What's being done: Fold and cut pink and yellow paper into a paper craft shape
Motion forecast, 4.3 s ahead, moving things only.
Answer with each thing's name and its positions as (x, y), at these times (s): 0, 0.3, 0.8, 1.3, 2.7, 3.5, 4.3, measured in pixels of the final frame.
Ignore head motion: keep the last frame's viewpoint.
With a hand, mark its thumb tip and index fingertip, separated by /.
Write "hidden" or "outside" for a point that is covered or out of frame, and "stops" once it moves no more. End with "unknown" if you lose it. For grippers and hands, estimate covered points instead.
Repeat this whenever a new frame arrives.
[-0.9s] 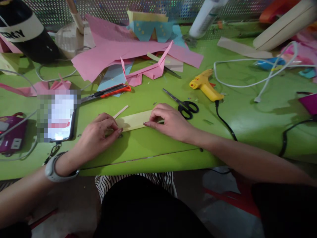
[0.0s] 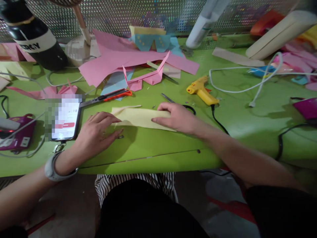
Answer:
wide yellow paper strip: (143, 118) (148, 106) (147, 107) (137, 124) stops
thin pale paper offcut: (127, 108) (127, 108) (187, 110) (204, 96) stops
left hand: (121, 130)/(121, 122) (145, 127)/(143, 122) (120, 124)/(130, 116) (115, 129)/(125, 121) (116, 130)/(114, 131) (143, 160)/(137, 127) (143, 163)/(138, 128)
right hand: (151, 120)/(157, 118) (147, 131)/(141, 122) (160, 108)/(157, 106) (145, 134)/(143, 122) (148, 128)/(153, 128) (148, 128)/(154, 129) (151, 126)/(156, 129)

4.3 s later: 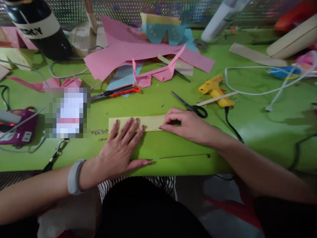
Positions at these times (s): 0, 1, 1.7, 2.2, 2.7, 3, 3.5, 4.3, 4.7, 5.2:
left hand: (150, 164)/(146, 128) (148, 158)/(149, 125) unknown
right hand: (160, 126)/(164, 129) (167, 126)/(171, 126) (173, 125)/(176, 125) (176, 126)/(182, 124) (180, 126)/(185, 126) (160, 136)/(152, 117) (158, 166)/(153, 124) (169, 129)/(167, 125) (150, 130)/(154, 129) (154, 132)/(157, 128)

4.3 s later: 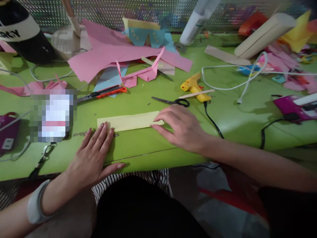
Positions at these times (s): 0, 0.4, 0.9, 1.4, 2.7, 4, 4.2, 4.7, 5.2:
left hand: (122, 165)/(115, 130) (122, 165)/(115, 132) (132, 125)/(128, 125) (133, 129)/(130, 131) (117, 133)/(110, 135) (106, 135)/(99, 136) (102, 136)/(94, 138) (97, 121)/(96, 121) (110, 132)/(106, 133)
right hand: (154, 125)/(153, 122) (138, 128)/(142, 127) (142, 130)/(145, 126) stops

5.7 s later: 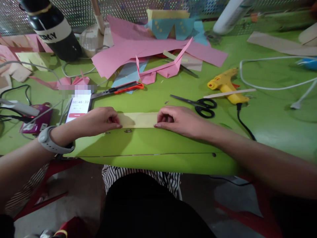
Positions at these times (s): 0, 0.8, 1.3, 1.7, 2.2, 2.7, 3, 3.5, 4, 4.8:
left hand: (121, 126)/(117, 127) (111, 121)/(107, 119) (151, 162)/(148, 118) unknown
right hand: (155, 126)/(159, 124) (156, 126)/(159, 125) (155, 125)/(159, 124) (152, 120)/(157, 123) (150, 125)/(153, 124) (166, 125)/(169, 124) (171, 115)/(174, 111) (153, 161)/(151, 122) (174, 146)/(176, 117) (141, 130)/(154, 133)

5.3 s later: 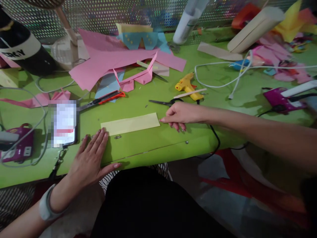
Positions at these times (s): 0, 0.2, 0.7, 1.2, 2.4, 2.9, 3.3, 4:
wide yellow paper strip: (130, 124) (129, 125) (131, 125) (128, 127) (112, 118) stops
orange and black utility knife: (104, 99) (104, 99) (104, 99) (104, 99) (104, 99) (104, 99) (104, 99) (140, 95)
left hand: (119, 164)/(110, 133) (117, 160)/(110, 133) (137, 134)/(124, 144) (122, 138)/(109, 149) (126, 130)/(124, 114) (129, 135)/(130, 115) (130, 139)/(131, 120) (134, 142)/(133, 118)
right hand: (156, 126)/(171, 127) (138, 133)/(151, 133) (134, 136)/(148, 134) (136, 136)/(149, 135) (173, 105)/(172, 103) (157, 65)/(154, 64) (136, 74)/(133, 75) (148, 100)/(143, 94)

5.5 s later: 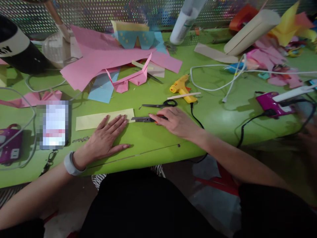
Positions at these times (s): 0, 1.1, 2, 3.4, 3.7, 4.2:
orange and black utility knife: (150, 119) (149, 121) (146, 122) (149, 122) (145, 123) (144, 123)
right hand: (159, 121)/(149, 117) (155, 123)/(148, 118) (151, 124)/(143, 120) (156, 125)/(151, 120) (151, 126)/(146, 121) (150, 126)/(146, 122)

